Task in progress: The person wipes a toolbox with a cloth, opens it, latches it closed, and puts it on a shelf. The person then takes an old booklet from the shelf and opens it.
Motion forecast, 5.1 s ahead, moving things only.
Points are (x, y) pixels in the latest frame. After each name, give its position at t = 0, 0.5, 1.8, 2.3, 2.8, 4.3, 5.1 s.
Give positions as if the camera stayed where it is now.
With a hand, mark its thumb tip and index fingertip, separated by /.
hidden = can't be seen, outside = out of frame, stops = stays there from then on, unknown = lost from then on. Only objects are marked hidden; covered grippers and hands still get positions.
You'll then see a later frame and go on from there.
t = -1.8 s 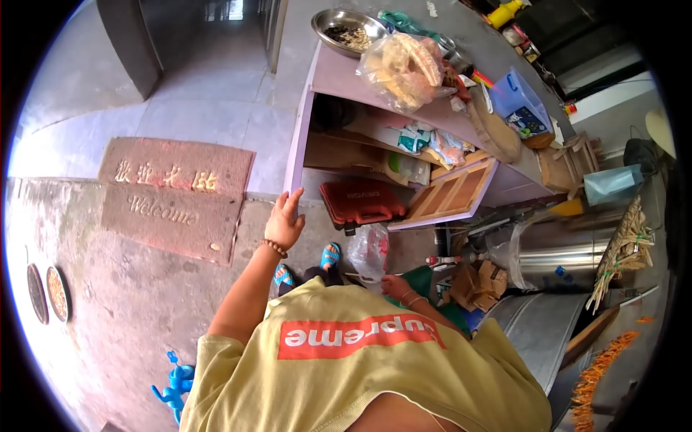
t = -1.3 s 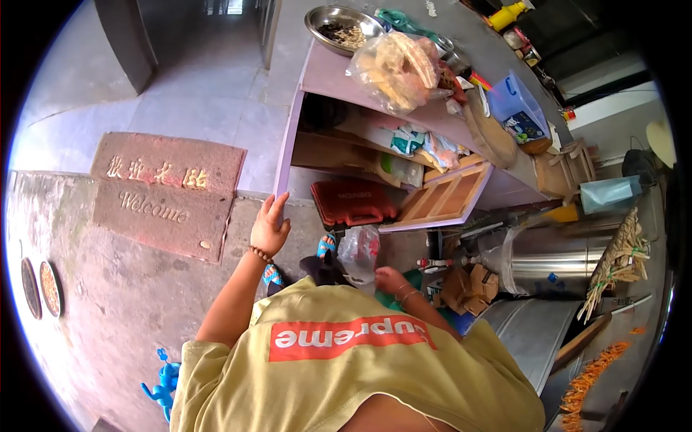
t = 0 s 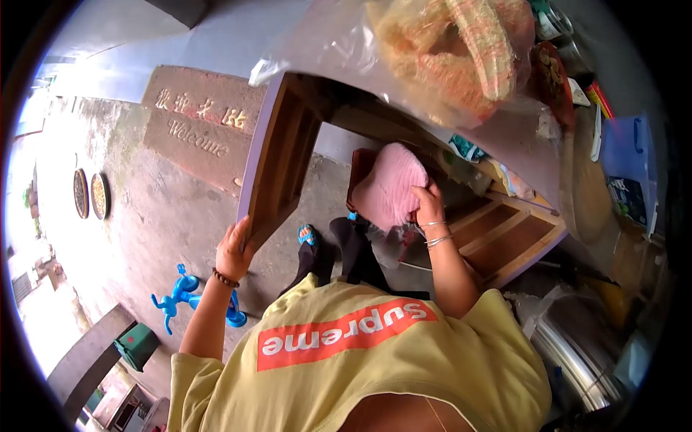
pink cloth: (389, 188) (358, 234) (209, 300) (170, 331) (188, 321) (397, 196) (358, 192)
left hand: (249, 241)/(248, 218) (269, 277)/(248, 250) (195, 315)/(230, 307) (189, 356)/(192, 336) (198, 325)/(206, 331) (326, 285)/(315, 264) (312, 272)/(306, 248)
right hand: (414, 187)/(413, 175) (378, 261)/(377, 242) (241, 325)/(214, 287) (183, 335)/(170, 322) (191, 323)/(180, 311) (413, 203)/(413, 194) (365, 196)/(362, 190)

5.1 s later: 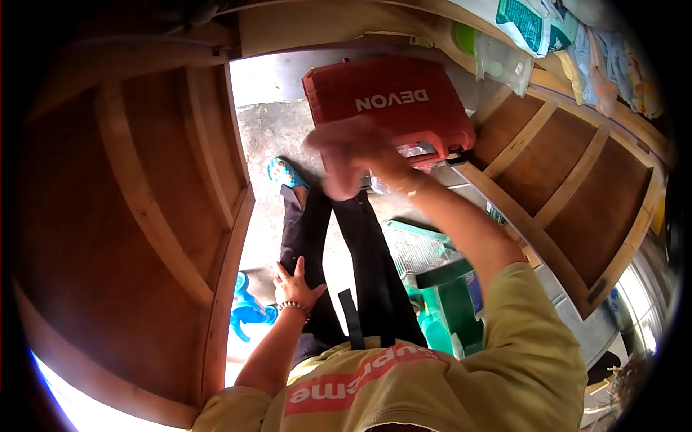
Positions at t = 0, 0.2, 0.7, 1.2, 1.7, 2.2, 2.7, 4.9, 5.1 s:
pink cloth: (341, 153) (474, 121) (376, 157) (352, 142) (383, 95) (397, 80) (309, 72) (316, 103) (325, 159)
right hand: (356, 156)/(347, 146) (457, 125)/(454, 124) (397, 170)/(397, 168) (379, 154)/(371, 138) (388, 101)/(388, 83) (364, 88)/(374, 65) (316, 76)/(308, 73) (320, 125)/(321, 128) (334, 187)/(330, 183)

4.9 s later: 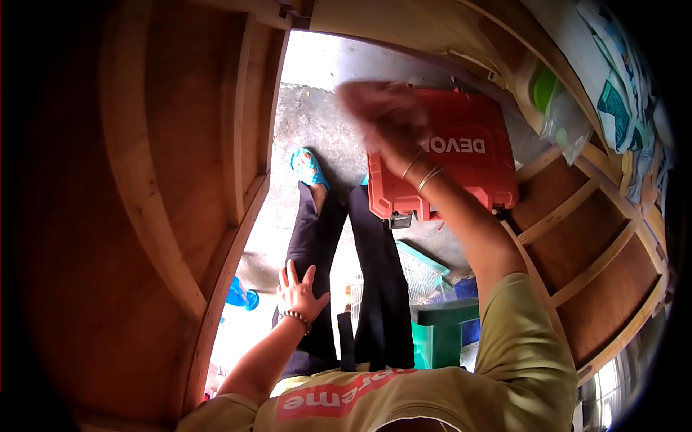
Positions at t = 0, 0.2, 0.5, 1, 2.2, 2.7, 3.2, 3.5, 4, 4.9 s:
red DEVON toolbox: (449, 151) (449, 151) (449, 151) (449, 151) (449, 151) (444, 157) (440, 161) (445, 159) (434, 170) (411, 201)
pink cloth: (376, 108) (370, 174) (374, 171) (434, 87) (434, 256) (449, 230) (455, 221) (462, 211) (475, 191) (467, 196)
left hand: (325, 296)/(311, 268) (326, 296)/(311, 267) (326, 296)/(312, 267) (326, 299)/(313, 269) (327, 296)/(313, 266) (325, 296)/(310, 267) (324, 296)/(309, 268) (351, 273)/(335, 244) (388, 220)/(380, 212) (385, 256)/(378, 245)
right hand: (374, 134)/(373, 137) (371, 207)/(367, 202) (360, 200)/(357, 193) (448, 81)/(439, 82) (446, 244)/(449, 217) (459, 212)/(459, 209) (470, 201)/(470, 191) (473, 202)/(475, 194) (478, 181)/(480, 173) (472, 185)/(465, 167)

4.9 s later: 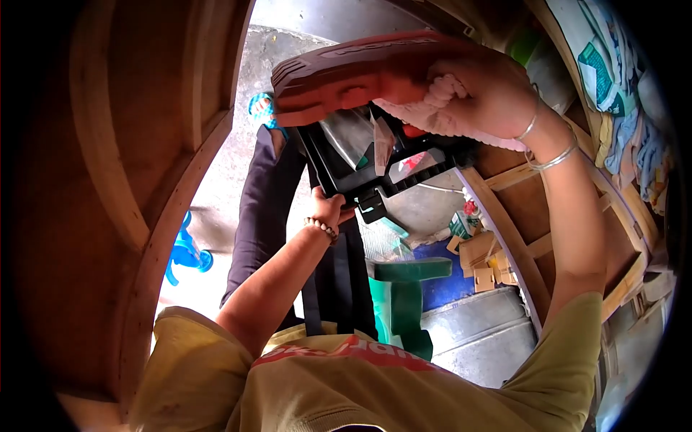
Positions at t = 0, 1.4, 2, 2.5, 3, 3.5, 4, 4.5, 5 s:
red DEVON toolbox: (373, 127) (345, 62) (336, 45) (349, 40) (364, 47) (354, 50) (360, 58) stops
pink cloth: (438, 111) (473, 23) (402, 4) outside outside (444, 3) (366, 175) (319, 129) (348, 148)
small clear plastic bag with paper slip: (365, 140) (365, 140) (365, 140) (365, 140) (365, 140) (365, 140) (365, 140) (295, 90) (319, 109)
left hand: (341, 199)/(335, 187) (259, 130)/(257, 114) (261, 111)/(259, 99) (269, 109)/(264, 99) (262, 130)/(253, 122) (282, 134)/(268, 125) (283, 138)/(270, 127) stops
right hand: (444, 100)/(436, 81) outside outside outside outside (492, 16)/outside (339, 134)/(343, 104) (319, 104)/(328, 97) (355, 125)/(359, 123)

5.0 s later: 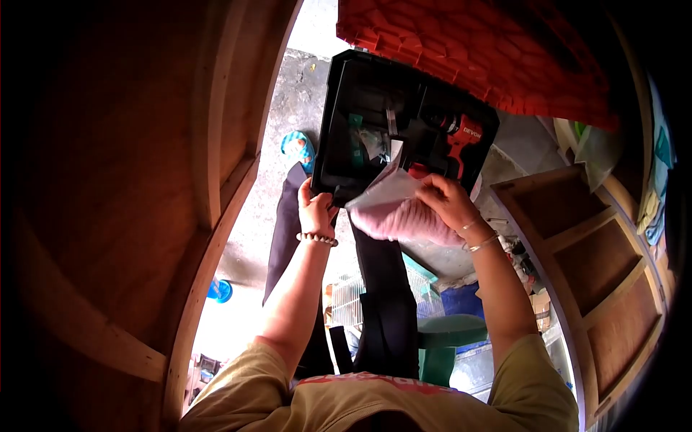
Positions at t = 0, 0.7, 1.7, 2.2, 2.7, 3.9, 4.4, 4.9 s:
red DEVON toolbox: (416, 108) (416, 111) (417, 111) (423, 99) (426, 102) (419, 146) (411, 144) (418, 138)
pink cloth: (405, 221) (382, 200) (371, 208) (430, 170) (534, 128) (398, 282) (388, 255) (405, 236)
small clear plastic bag with paper slip: (386, 186) (359, 164) (366, 149) (378, 142) (378, 142) hidden hidden hidden
left hand: (329, 196)/(315, 179) (330, 197)/(316, 180) (331, 195)/(318, 179) (331, 194)/(318, 179) (325, 187)/(318, 179) (301, 186)/(315, 181) (293, 185)/(321, 186) (332, 171)/(332, 165)
right hand: (417, 196)/(420, 191) (384, 161)/(383, 145) (362, 175)/(358, 154) (473, 143)/(480, 122) (593, 89)/(623, 64) (435, 253)/(450, 225) (406, 249)/(408, 232) (426, 212)/(410, 206)

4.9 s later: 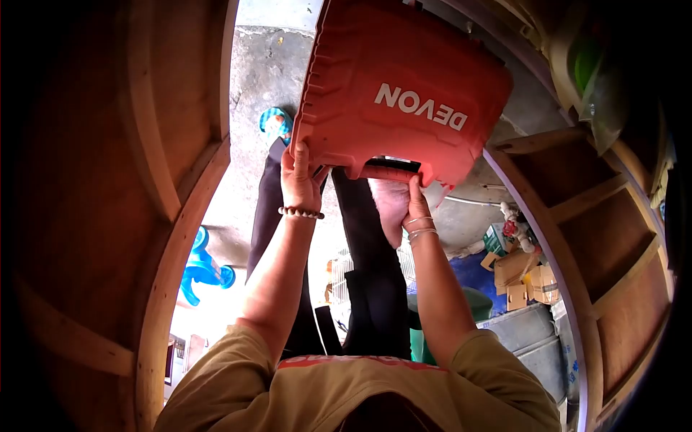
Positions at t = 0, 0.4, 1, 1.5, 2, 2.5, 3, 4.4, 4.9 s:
red DEVON toolbox: (398, 99) (398, 92) (371, 87) (370, 75) (375, 75) (365, 78) (361, 79) stops
pink cloth: (395, 207) (387, 197) (342, 191) (407, 213) (412, 197) (408, 201) stops
left hand: (298, 144)/(302, 138) (294, 140)/(302, 134) (308, 136)/(318, 122) (312, 135)/(313, 125) (321, 141)/(320, 130) (329, 146)/(332, 139) (333, 146)/(331, 140) (271, 127)/(272, 112) (273, 114)/(275, 106)
right hand: (416, 180)/(399, 175) (417, 166)/(403, 156) (371, 161)/(350, 155) (440, 175)/(426, 167) (440, 164)/(419, 158) (441, 165)/(425, 160) (434, 175)/(420, 165) (439, 173)/(425, 167) (432, 173)/(420, 165)

